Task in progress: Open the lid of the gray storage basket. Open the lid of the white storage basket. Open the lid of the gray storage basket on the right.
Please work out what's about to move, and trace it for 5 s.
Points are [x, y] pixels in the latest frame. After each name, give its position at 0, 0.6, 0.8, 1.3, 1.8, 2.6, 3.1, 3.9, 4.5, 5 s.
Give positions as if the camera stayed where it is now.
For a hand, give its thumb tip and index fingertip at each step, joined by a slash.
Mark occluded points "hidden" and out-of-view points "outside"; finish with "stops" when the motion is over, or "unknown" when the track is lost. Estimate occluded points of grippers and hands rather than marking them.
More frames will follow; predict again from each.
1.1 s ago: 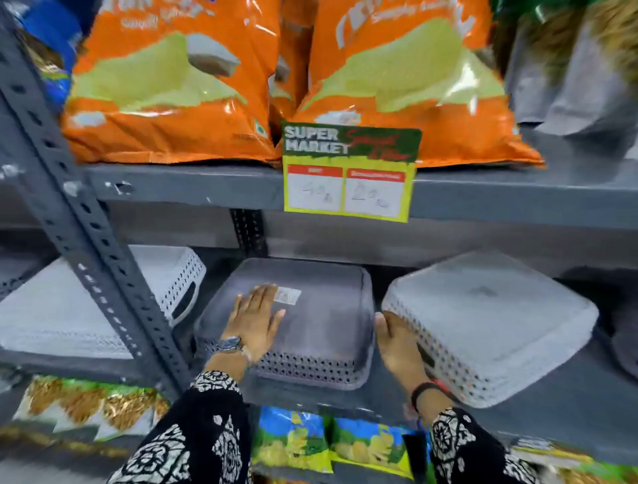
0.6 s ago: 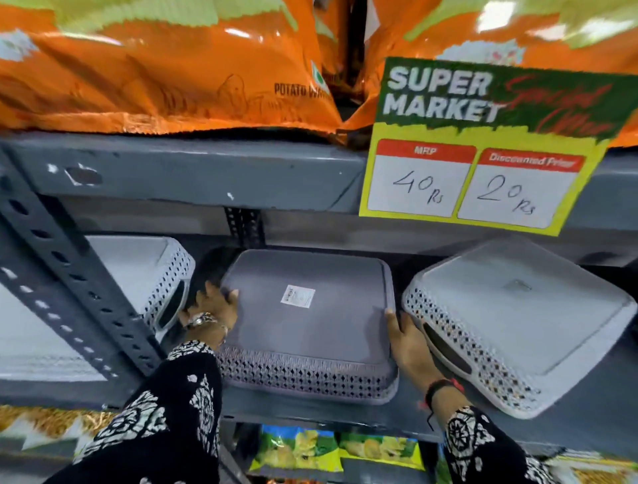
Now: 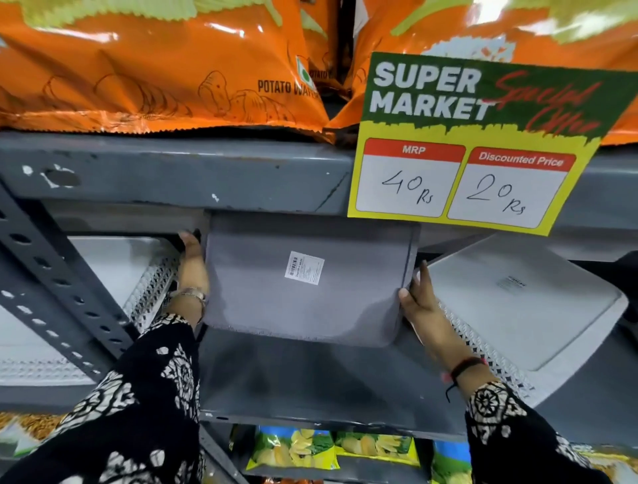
gray perforated plastic basket: [307, 277] [325, 307] [315, 328] [313, 329] [288, 328] stops
white perforated plastic basket: [520, 314] [520, 314] [520, 314] [520, 314] [521, 320] [490, 324] [522, 297] [484, 339] [435, 332] [435, 332]
left hand: [188, 228]/[210, 237] [223, 263]/[232, 269] [226, 281]/[230, 288] [231, 271]/[216, 281] [456, 268]/[417, 256] [427, 302]/[413, 309] [436, 250]/[471, 259] [470, 278]/[429, 282] outside outside/[610, 284]
right hand: [399, 292]/[416, 261] [438, 288]/[410, 289] [416, 320]/[399, 316] [418, 312]/[413, 297] [589, 259]/[575, 260] [585, 267]/[579, 281] outside outside/[626, 304] outside outside

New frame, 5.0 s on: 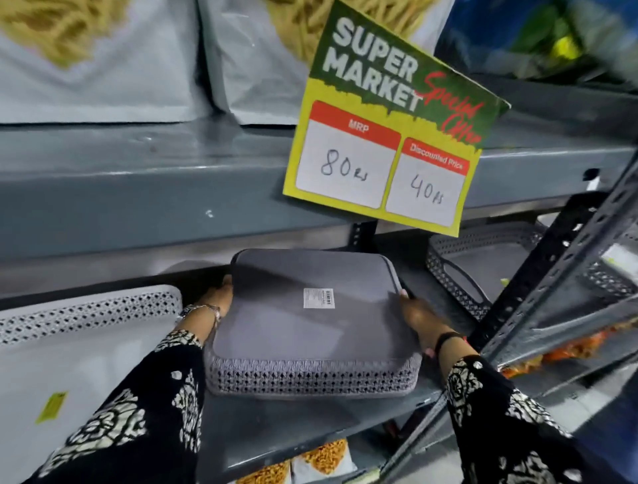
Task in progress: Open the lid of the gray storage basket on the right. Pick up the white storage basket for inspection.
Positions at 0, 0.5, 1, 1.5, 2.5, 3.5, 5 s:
white perforated plastic basket: [75, 384] [75, 384] [75, 384] [75, 384] [123, 384] [128, 367] [121, 386]
gray perforated plastic basket: [314, 319] [325, 288] [318, 329] [321, 338] [297, 337] stops
left hand: [229, 274]/[222, 289] [183, 242]/[232, 248] [211, 319]/[210, 312] [215, 336]/[202, 296] outside outside outside
right hand: [396, 288]/[392, 298] [454, 252]/[406, 254] [413, 308]/[402, 306] [417, 310]/[420, 302] [182, 348]/[198, 316] [187, 329]/[188, 301] [183, 356]/[185, 321]

